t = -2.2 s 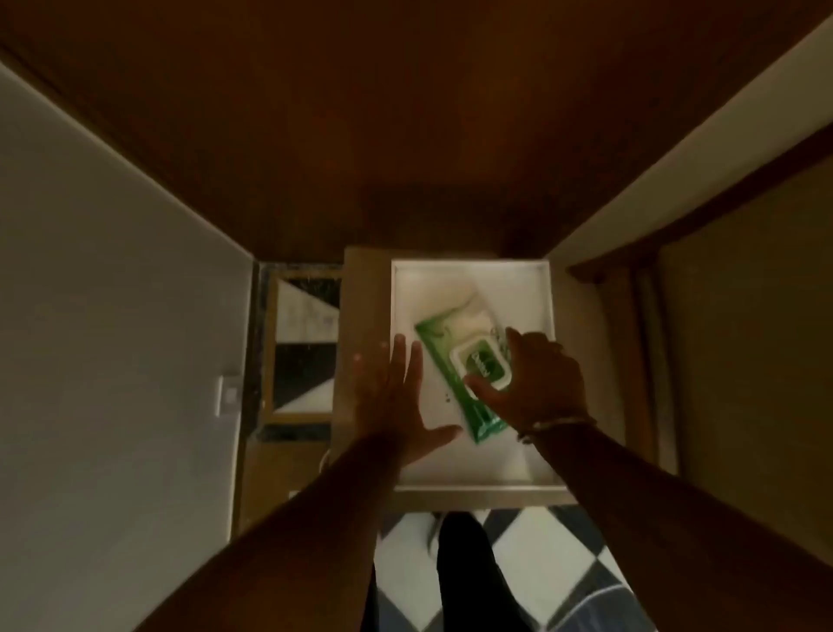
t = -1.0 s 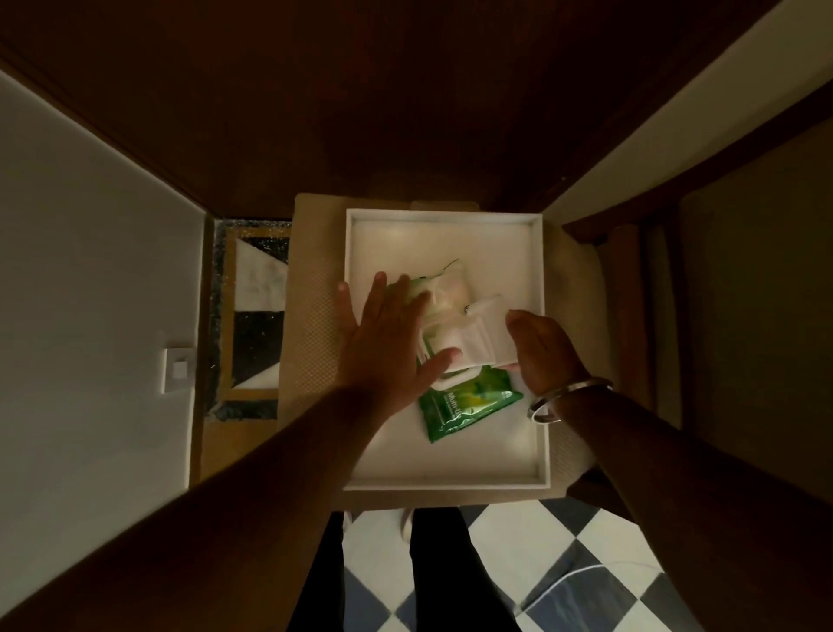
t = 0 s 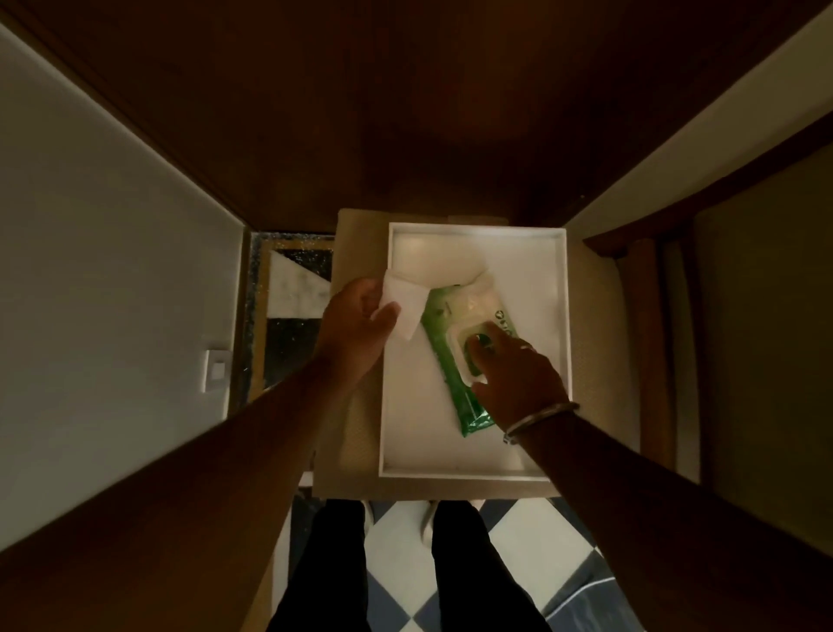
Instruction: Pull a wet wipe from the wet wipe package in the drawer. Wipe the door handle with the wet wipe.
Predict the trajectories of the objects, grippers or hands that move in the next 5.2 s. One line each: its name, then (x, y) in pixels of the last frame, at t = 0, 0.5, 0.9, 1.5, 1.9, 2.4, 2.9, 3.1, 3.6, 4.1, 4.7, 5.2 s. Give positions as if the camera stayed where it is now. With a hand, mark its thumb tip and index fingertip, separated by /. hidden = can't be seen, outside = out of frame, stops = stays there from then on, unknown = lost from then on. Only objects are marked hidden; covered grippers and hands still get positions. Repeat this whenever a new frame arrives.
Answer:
white wet wipe: (405, 304) (369, 284) hidden hidden hidden hidden hidden hidden hidden hidden hidden hidden
green wet wipe package with flip lid: (474, 352) (472, 358) (641, 630) hidden hidden hidden hidden hidden hidden hidden hidden hidden
left hand: (400, 299)/(393, 290) (354, 280)/(352, 283) unknown
right hand: (471, 378)/(475, 340) (461, 354)/(458, 330) unknown

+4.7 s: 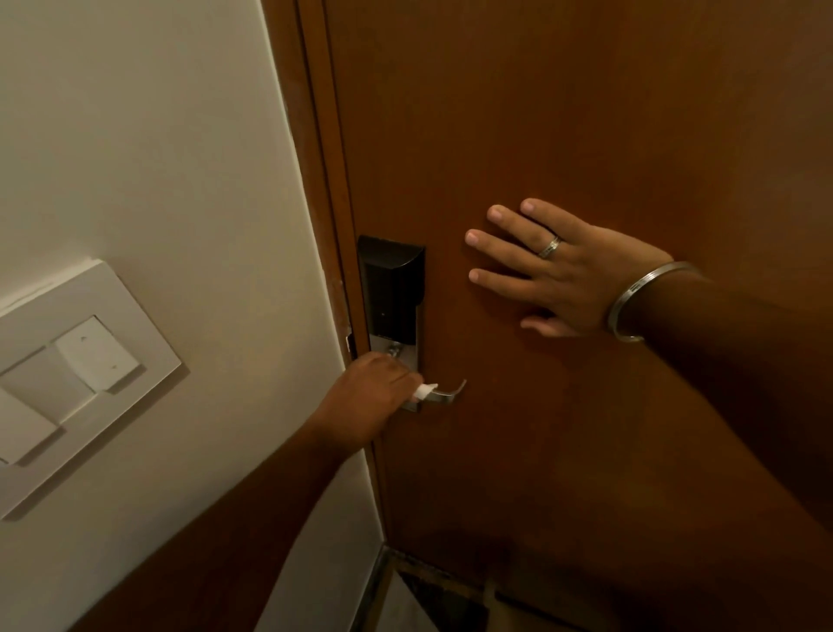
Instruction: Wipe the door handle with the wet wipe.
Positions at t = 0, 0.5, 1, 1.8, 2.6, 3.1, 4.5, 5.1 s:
white wet wipe: (422, 391) (462, 390) (466, 384) (446, 392) (406, 388) (401, 383) (421, 391) (467, 397)
left hand: (409, 411)/(420, 388) (466, 405)/(450, 391) (486, 399)/(456, 392) (406, 414)/(421, 374) (405, 381)/(384, 346) (385, 359)/(374, 353) (403, 395)/(416, 374) (440, 422)/(458, 379)

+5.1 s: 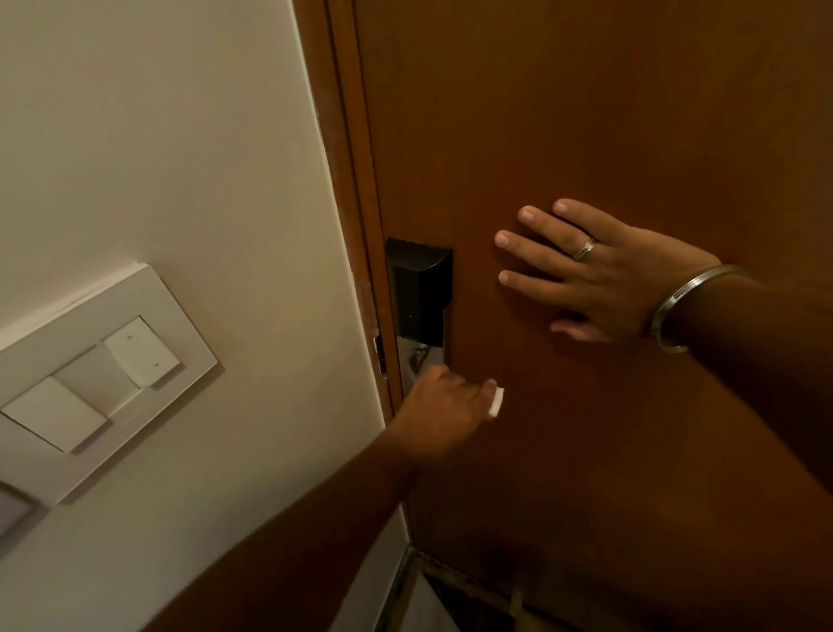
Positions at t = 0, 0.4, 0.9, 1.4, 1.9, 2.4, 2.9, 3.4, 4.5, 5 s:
white wet wipe: (495, 401) (414, 367) (419, 366) (427, 369) (418, 361) (473, 388) (418, 380) (451, 412) (464, 394) (428, 376)
left hand: (466, 426)/(486, 383) (392, 382)/(407, 350) (410, 393)/(428, 356) (400, 416)/(431, 379) (397, 391)/(431, 361) (497, 453)/(525, 418) (437, 438)/(469, 417) (435, 409)/(444, 397) (452, 403)/(461, 366) (408, 387)/(422, 362)

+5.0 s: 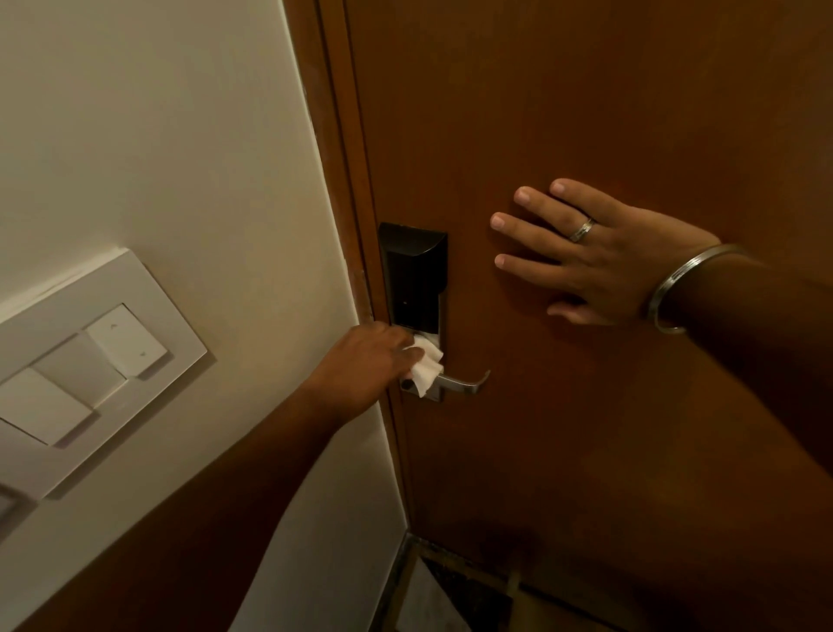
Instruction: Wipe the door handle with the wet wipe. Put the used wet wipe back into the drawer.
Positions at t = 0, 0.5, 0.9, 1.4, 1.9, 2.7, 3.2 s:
white wet wipe: (424, 364) (503, 369) (431, 357) (497, 377) (489, 447) outside outside
left hand: (404, 375)/(418, 349) (493, 392)/(471, 380) (408, 373)/(411, 332) (481, 406)/(471, 374) (489, 453)/(500, 435) outside outside
right hand: (546, 301)/(496, 242) (546, 298)/(496, 239) (547, 299)/(498, 239) (550, 305)/(502, 245) (595, 453)/(562, 377) outside outside

